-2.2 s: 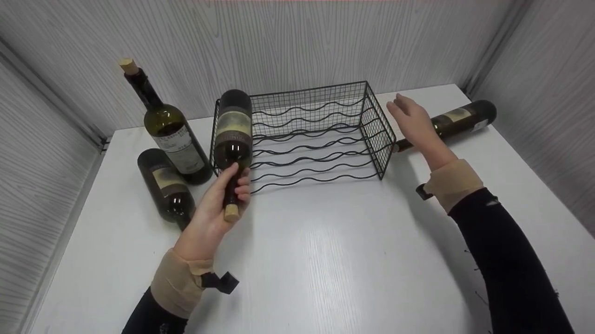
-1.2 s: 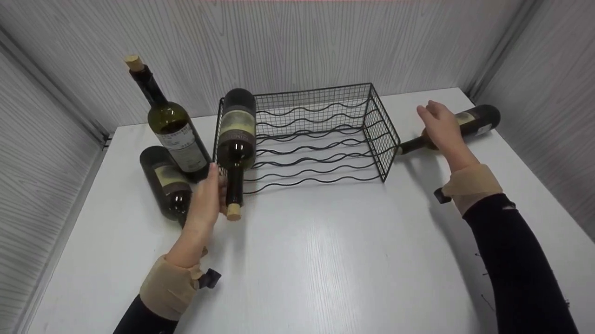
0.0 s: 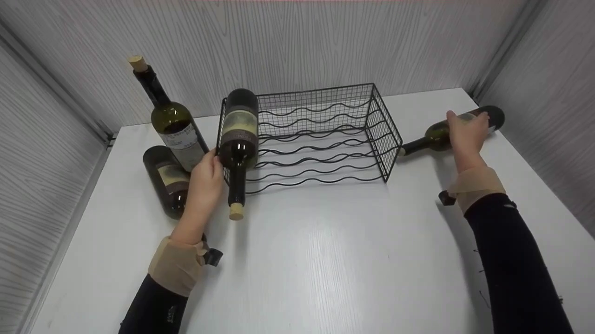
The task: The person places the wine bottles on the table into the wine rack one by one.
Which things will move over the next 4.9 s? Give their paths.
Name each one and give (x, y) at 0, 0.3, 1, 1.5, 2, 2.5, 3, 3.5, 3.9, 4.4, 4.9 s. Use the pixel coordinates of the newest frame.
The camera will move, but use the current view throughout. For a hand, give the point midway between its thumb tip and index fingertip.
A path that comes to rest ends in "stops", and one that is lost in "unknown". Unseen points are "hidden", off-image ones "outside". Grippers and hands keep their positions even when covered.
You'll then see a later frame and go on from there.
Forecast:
dark wine bottle with cream and brown label: (456, 130) (457, 130) (459, 132) (460, 132) (460, 133) (461, 134) (464, 130) (463, 118) (461, 110) (453, 103) (442, 95)
right hand: (465, 106) (467, 115) (466, 126) (462, 127) (459, 126) (458, 127) (458, 124) (457, 112) (454, 103) (447, 94) (437, 84)

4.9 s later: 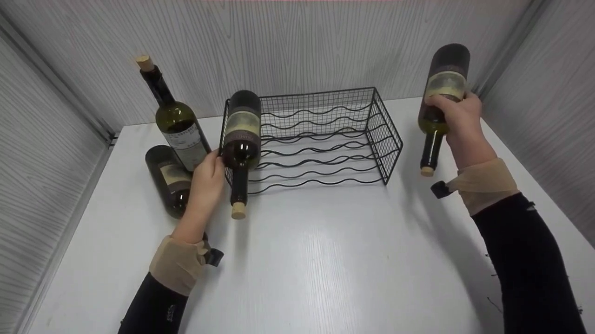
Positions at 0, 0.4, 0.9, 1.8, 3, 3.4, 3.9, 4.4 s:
dark wine bottle with cream and brown label: (443, 99) (431, 95) (414, 96) (388, 103) (361, 114) (356, 115) (350, 115) (341, 120)
left hand: (216, 148) (216, 149) (216, 148) (215, 148) (223, 139) (277, 150) (323, 170) (331, 165)
right hand: (437, 89) (424, 87) (406, 87) (379, 96) (353, 106) (349, 106) (345, 105) (338, 109)

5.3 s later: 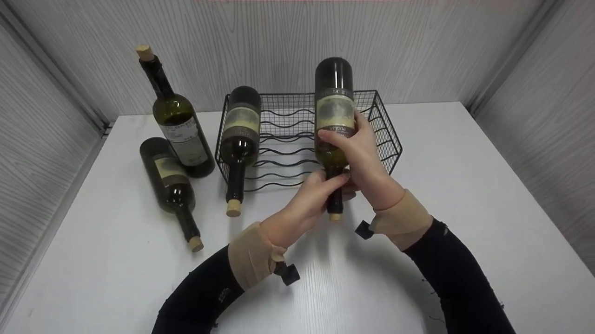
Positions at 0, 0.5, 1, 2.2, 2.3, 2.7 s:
dark wine bottle with cream and brown label: (335, 126) (332, 128) (327, 129) (320, 130) (319, 129) (309, 128)
left hand: (345, 168) (343, 171) (338, 175) (327, 177) (325, 177) (319, 175)
right hand: (329, 115) (328, 116) (322, 117) (338, 108) (347, 103) (382, 101)

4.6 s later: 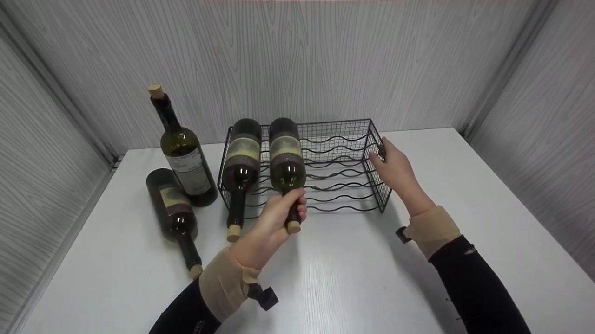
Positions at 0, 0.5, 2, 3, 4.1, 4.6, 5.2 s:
left hand: (298, 186) (298, 187) (297, 184) (297, 185) (294, 183) (296, 184) (287, 198)

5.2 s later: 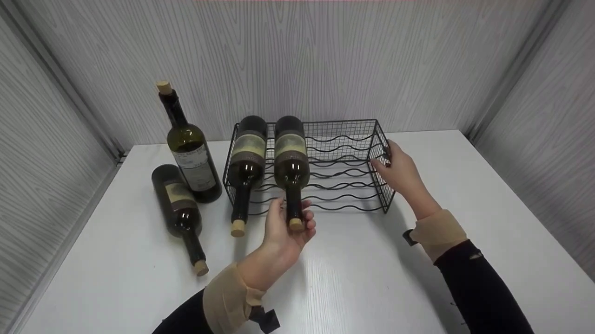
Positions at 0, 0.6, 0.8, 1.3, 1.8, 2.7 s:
left hand: (293, 195) (289, 229) (306, 244) (305, 221) (242, 150) (157, 126)

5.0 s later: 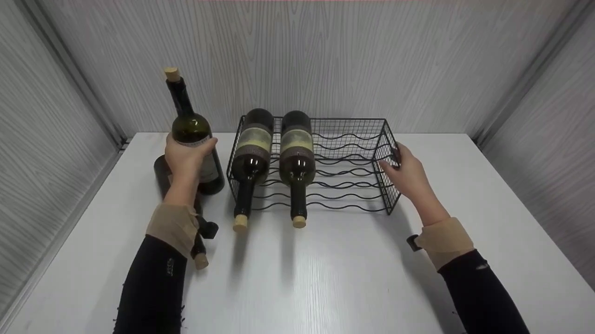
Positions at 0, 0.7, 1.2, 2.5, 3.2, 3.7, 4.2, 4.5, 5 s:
green wine bottle with white label: (193, 139) (192, 140) (193, 139) (195, 130) (210, 110) (238, 108) (255, 113) (260, 115) (267, 119)
left hand: (193, 129) (194, 129) (193, 130) (199, 121) (215, 103) (242, 100) (259, 103) (264, 105) (273, 107)

